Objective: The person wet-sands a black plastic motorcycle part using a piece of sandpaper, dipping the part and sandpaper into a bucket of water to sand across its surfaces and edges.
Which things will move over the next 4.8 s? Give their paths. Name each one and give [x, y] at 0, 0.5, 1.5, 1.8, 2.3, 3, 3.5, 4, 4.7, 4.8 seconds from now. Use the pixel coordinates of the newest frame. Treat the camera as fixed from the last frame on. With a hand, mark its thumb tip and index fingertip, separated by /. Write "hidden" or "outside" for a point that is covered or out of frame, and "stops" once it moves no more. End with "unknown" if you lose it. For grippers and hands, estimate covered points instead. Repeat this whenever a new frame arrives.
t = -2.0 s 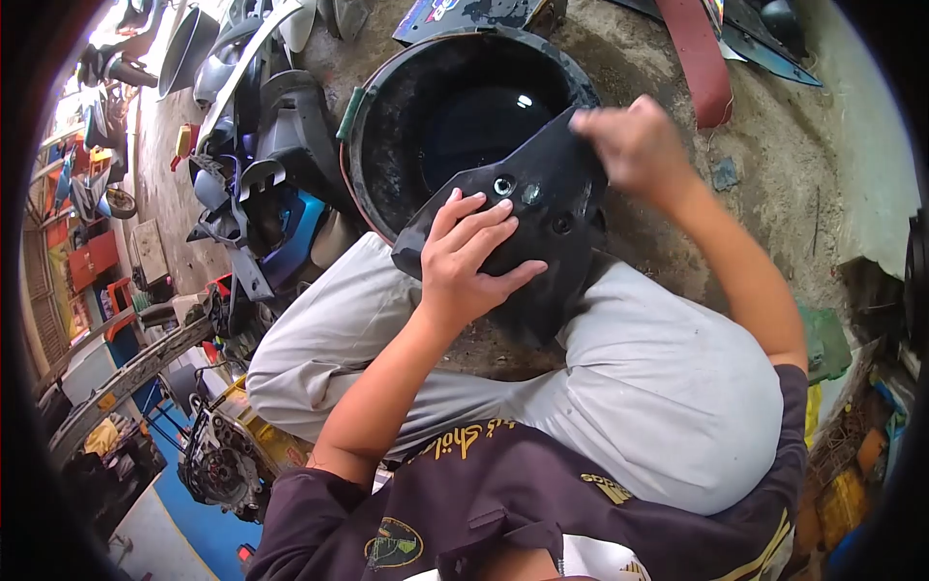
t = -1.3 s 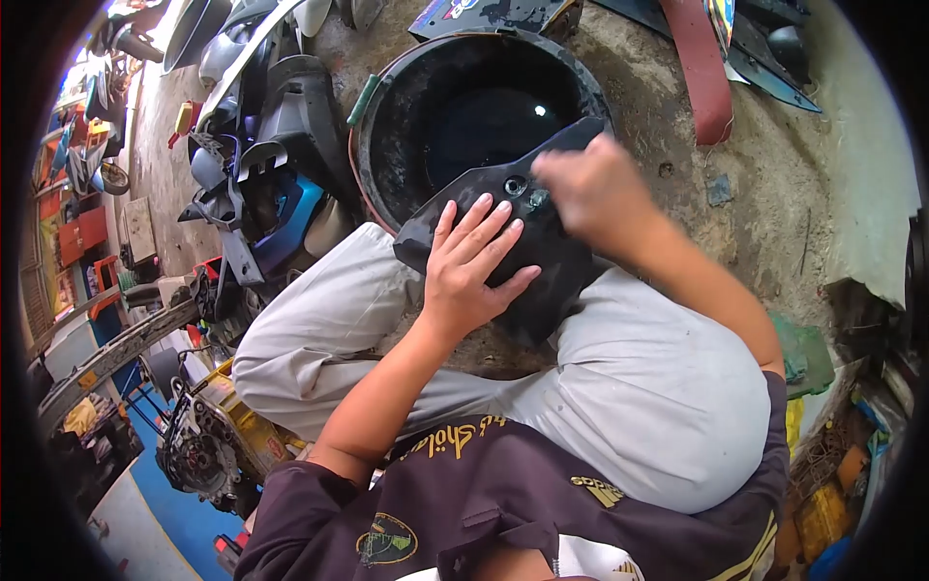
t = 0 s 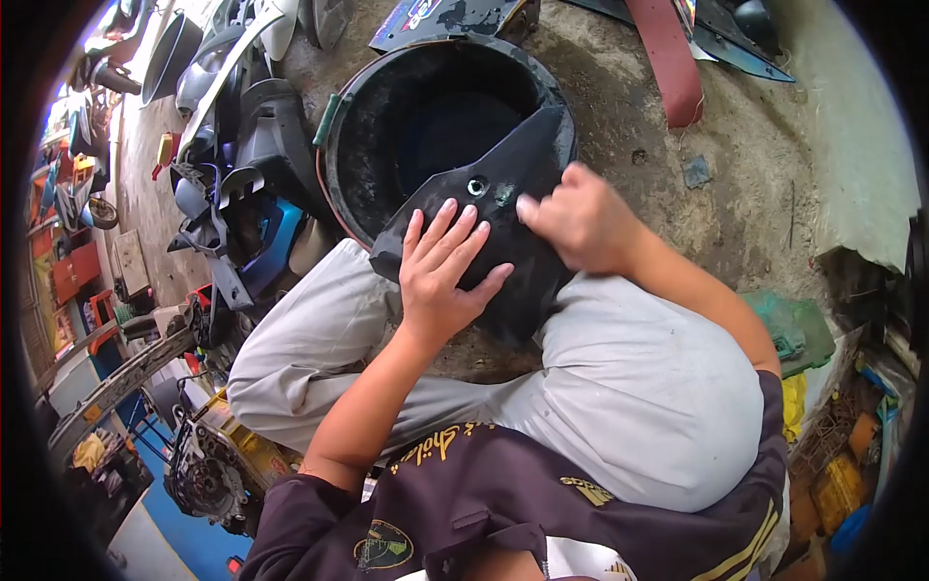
black plastic motorcycle panel: [502, 232] [501, 231] [500, 229] [495, 218] [492, 215] [476, 247] [444, 233] [457, 209] [445, 209] [449, 214]
small piece of reddish sandpaper: hidden hidden [525, 204] [568, 154] [569, 156] [581, 155] [573, 158] [561, 147] [481, 78] [481, 76]
right hand: [548, 222]/[528, 210] [549, 195]/[527, 181] [544, 221]/[522, 209] [576, 164]/[568, 151] [578, 166]/[570, 153] [592, 166]/[581, 151] [580, 169]/[573, 157] [569, 156]/[561, 145] [484, 82]/[472, 81] [485, 82]/[474, 82]

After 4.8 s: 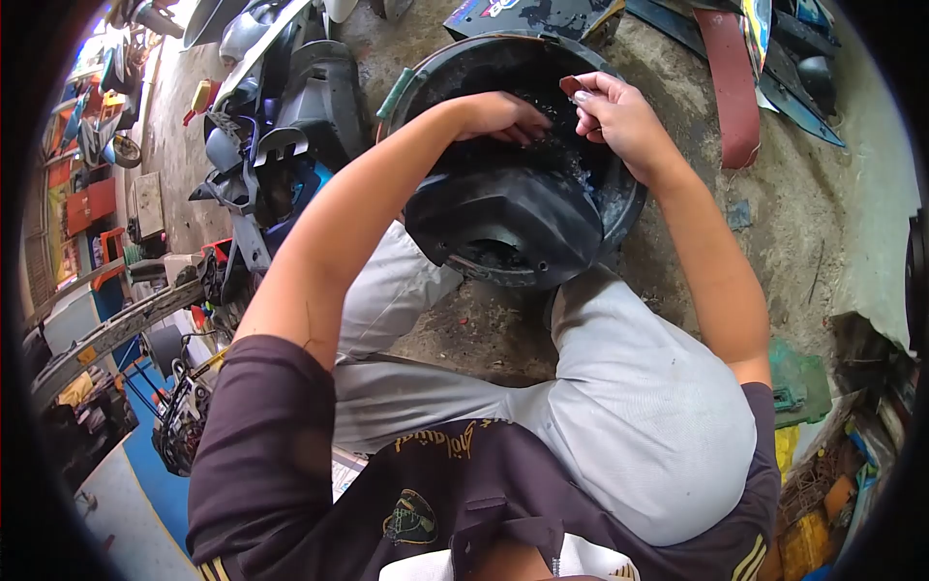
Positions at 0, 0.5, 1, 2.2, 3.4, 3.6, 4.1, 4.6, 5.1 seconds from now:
black plastic motorcycle panel: [504, 215] [508, 218] [508, 219] [374, 232] [490, 165] [485, 174] [489, 166] [466, 246] [453, 238]
small piece of reddish sandpaper: [570, 86] [568, 85] [634, 59] [637, 109] [546, 113] [506, 143] [504, 165] [596, 208] [653, 153]
left hand: [542, 117]/[548, 126] [555, 121]/[543, 126] [552, 172]/[528, 108] [193, 6]/outside [359, 40]/[427, 40] [387, 51]/[423, 59] [445, 72]/[402, 26] [386, 221]/[419, 66] [343, 218]/[405, 37]
right hand: [575, 93]/[561, 89] [569, 92]/[555, 84] [635, 69]/[620, 59] [643, 137]/[631, 118] [522, 161]/[515, 124] [493, 181]/[487, 156] [488, 206]/[481, 173] [591, 243]/[588, 224] [644, 178]/[639, 157]

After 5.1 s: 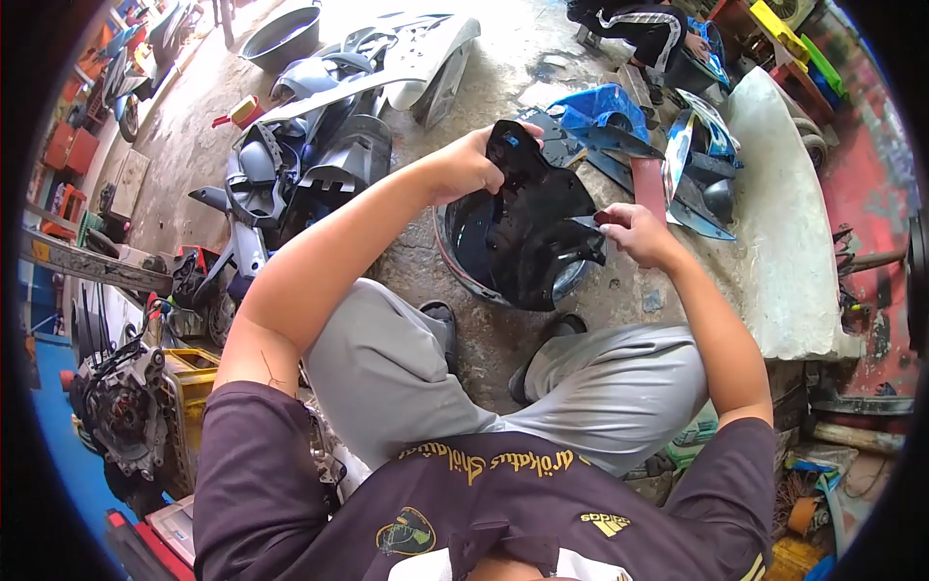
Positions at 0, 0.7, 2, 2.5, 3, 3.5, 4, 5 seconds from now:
black plastic motorcycle panel: [537, 218] [524, 218] [541, 218] [504, 205] [514, 192] [521, 186] [549, 167] [552, 177]
small piece of reddish sandpaper: [604, 219] [617, 199] [583, 192] [588, 192] [585, 190] [595, 171] [626, 175] [616, 168]
left hand: [492, 194]/[542, 137] [482, 180]/[522, 143] [556, 155]/[484, 112] [535, 171]/[552, 106] [524, 123]/[568, 123] [525, 105]/[533, 120] [517, 158]/[518, 154] [538, 194]/[539, 181]
right hand: [599, 231]/[596, 224] [612, 210]/[608, 205] [569, 207]/[564, 193] [570, 205]/[574, 203] [580, 201]/[579, 194] [591, 192]/[580, 174] [611, 185]/[606, 172] [619, 178]/[619, 169]

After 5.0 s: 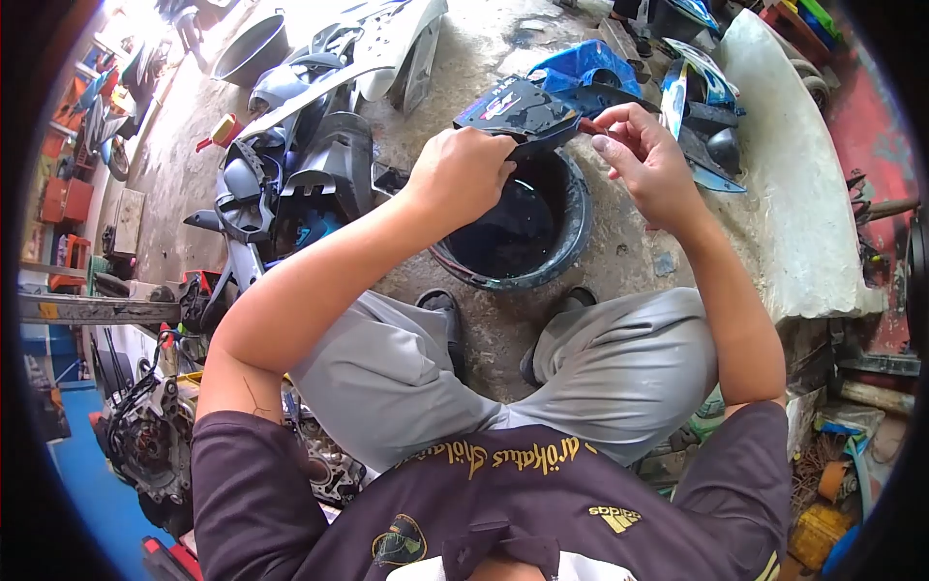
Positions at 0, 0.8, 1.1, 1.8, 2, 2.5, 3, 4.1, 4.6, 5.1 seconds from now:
black plastic motorcycle panel: [520, 148] [562, 170] [560, 196] [536, 210] [528, 211] [531, 207] [540, 212] [507, 184] [502, 225] [526, 276]
small piece of reddish sandpaper: [589, 128] [575, 150] [551, 195] [542, 198] [546, 190] [559, 176] [565, 184] [624, 145] [666, 142] [644, 166]
left hand: [506, 169]/[506, 155] [538, 199]/[537, 176] [544, 238]/[537, 203] [521, 254]/[514, 218] [508, 259]/[502, 223] [511, 263]/[507, 216] [515, 265]/[516, 220] [472, 224]/[471, 188] [475, 155]/[481, 146] [527, 236]/[529, 222]
right hand: [593, 139]/[593, 129] [591, 165]/[579, 153] [570, 202]/[554, 191] [563, 223]/[534, 200] [557, 213]/[531, 190] [570, 204]/[549, 173] [575, 209]/[560, 182] [625, 147]/[620, 141] [667, 142]/[662, 135] [636, 166]/[635, 165]

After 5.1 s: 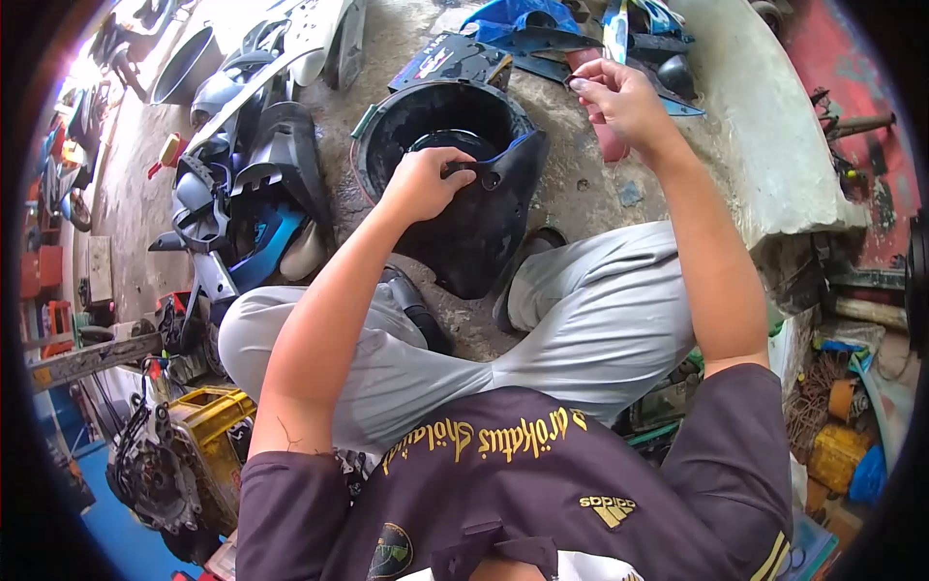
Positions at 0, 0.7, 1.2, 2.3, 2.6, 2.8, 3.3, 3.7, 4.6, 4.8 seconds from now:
black plastic motorcycle panel: [476, 218] [465, 221] [458, 222] [457, 218] [454, 226] [459, 224] [481, 214] [508, 202] [516, 185] [519, 182]
small piece of reddish sandpaper: [578, 81] [542, 109] [529, 149] [538, 69] [530, 97] [521, 94] [561, 117] [563, 148] [533, 144] [526, 154]
left hand: [470, 176]/[471, 162] [480, 172]/[480, 154] [474, 173]/[472, 156] [463, 178]/[462, 161] [462, 181]/[459, 162] [472, 172]/[469, 154] [494, 166]/[492, 154] [499, 166]/[497, 149] [506, 166]/[493, 154] [507, 167]/[494, 155]
right hand: [569, 83]/[568, 82] [536, 106]/[541, 112] [519, 136]/[518, 126] [530, 81]/[531, 73] [530, 96]/[534, 92] [526, 100]/[528, 93] [568, 127]/[568, 114] [568, 155]/[566, 151] [543, 155]/[535, 142] [543, 160]/[533, 150]

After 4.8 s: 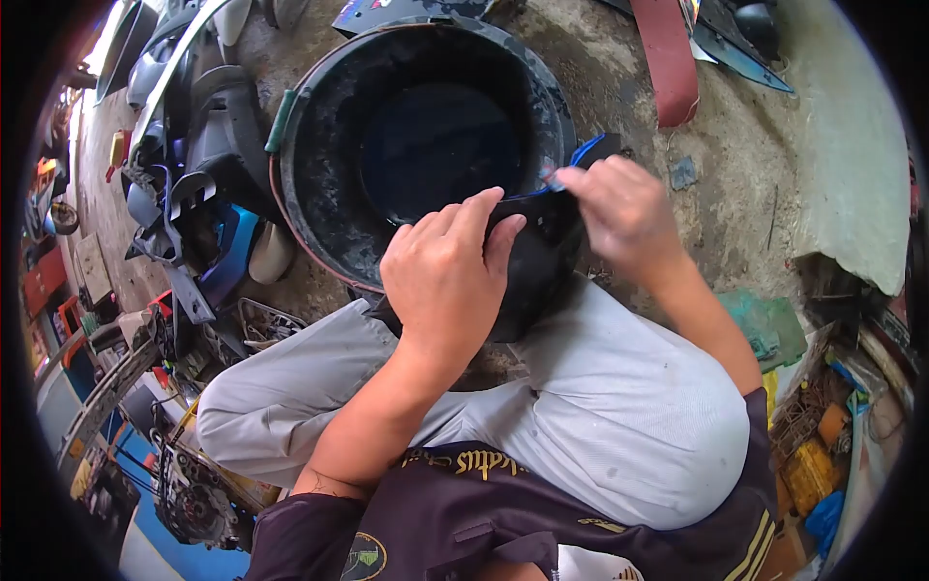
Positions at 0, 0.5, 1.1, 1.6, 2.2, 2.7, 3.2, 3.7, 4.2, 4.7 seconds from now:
black plastic motorcycle panel: [534, 259] [532, 259] [529, 263] [517, 269] [517, 267] [514, 266] [518, 270] [519, 266] [520, 270] [515, 263]
small piece of reddish sandpaper: [553, 180] [558, 174] [578, 154] [573, 193] [569, 171] [569, 173] [532, 196] [538, 195] [540, 194] [556, 182]
left hand: [514, 221]/[492, 197] [517, 220]/[496, 195] [508, 227]/[492, 204] [501, 280]/[475, 214] [502, 278]/[477, 227] [503, 278]/[477, 225] [500, 281]/[476, 226] [501, 282]/[475, 225] [504, 282]/[486, 227] [502, 281]/[482, 227]
right hand: [582, 192]/[566, 178] [584, 188]/[571, 170] [594, 178]/[588, 154] [595, 205]/[581, 186] [589, 187]/[574, 165] [594, 190]/[571, 165] [572, 216]/[551, 199] [560, 222]/[544, 208] [562, 217]/[547, 195] [573, 205]/[557, 184]

